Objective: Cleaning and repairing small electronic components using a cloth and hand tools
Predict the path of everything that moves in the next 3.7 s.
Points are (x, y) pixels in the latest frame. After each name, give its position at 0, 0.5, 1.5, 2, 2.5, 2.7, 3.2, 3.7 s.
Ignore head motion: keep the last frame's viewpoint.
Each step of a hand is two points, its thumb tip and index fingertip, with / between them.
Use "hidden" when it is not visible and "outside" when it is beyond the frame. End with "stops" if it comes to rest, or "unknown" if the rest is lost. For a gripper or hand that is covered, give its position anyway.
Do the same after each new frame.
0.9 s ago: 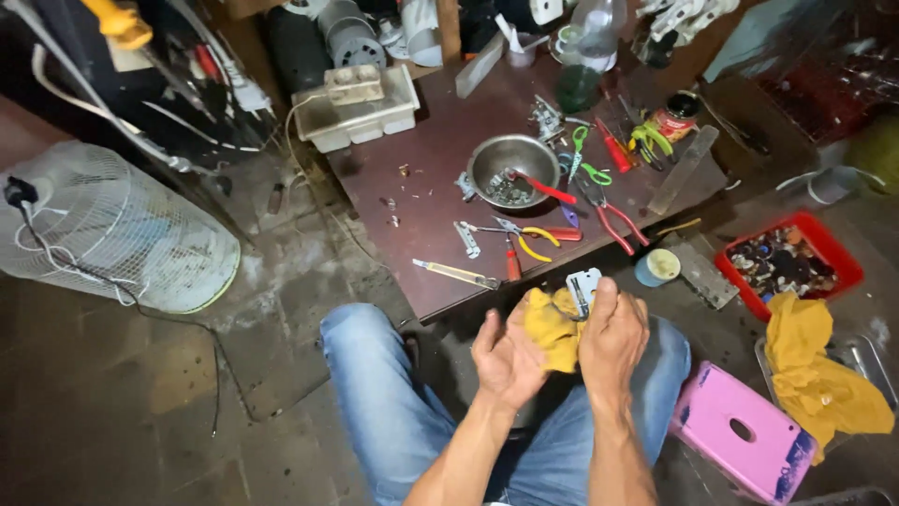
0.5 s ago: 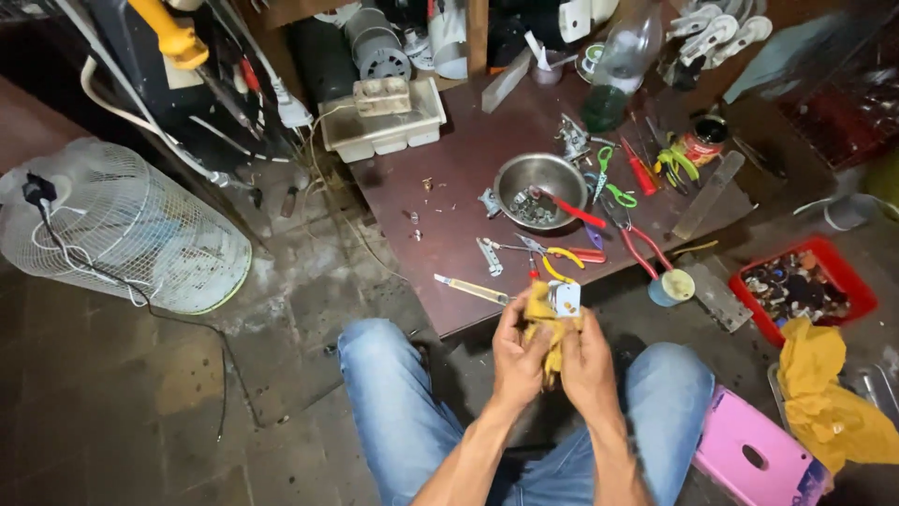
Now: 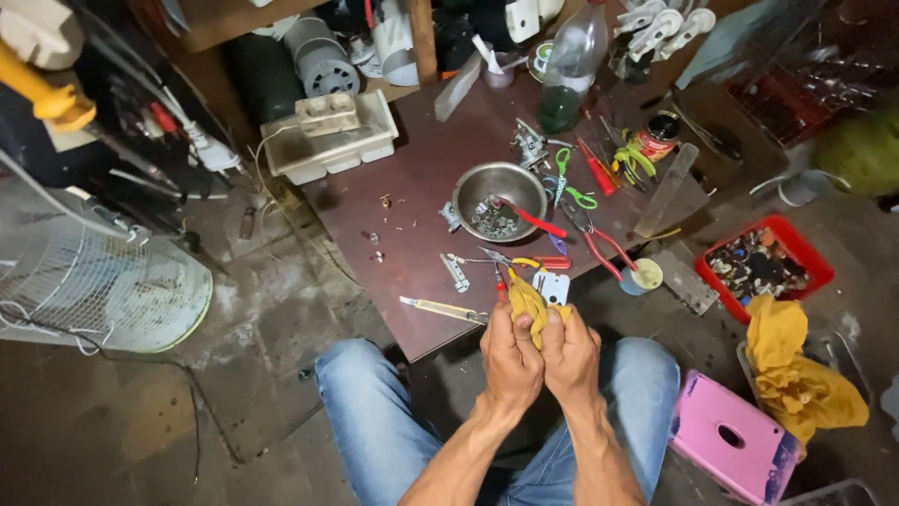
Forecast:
small yellow cloth: (530, 305) (533, 301) (591, 320) (562, 317) (569, 308) (579, 316) (562, 318) (586, 324)
silver metal plate component: (551, 288) (567, 286) (538, 292) (558, 306) (549, 290) (552, 286) (529, 299) (528, 283)
left hand: (523, 316)/(527, 323) (526, 313)/(531, 308) (514, 301)/(519, 281) (543, 312)/(546, 304) (547, 298)/(545, 292) (534, 280)/(536, 279) (557, 316)/(561, 300) (548, 296)/(556, 284)
right hand: (554, 314)/(552, 326) (560, 303)/(555, 319) (636, 295)/(631, 277) (591, 289)/(580, 277) (565, 278)/(563, 296) (632, 274)/(586, 298) (539, 297)/(552, 297) (591, 301)/(600, 288)

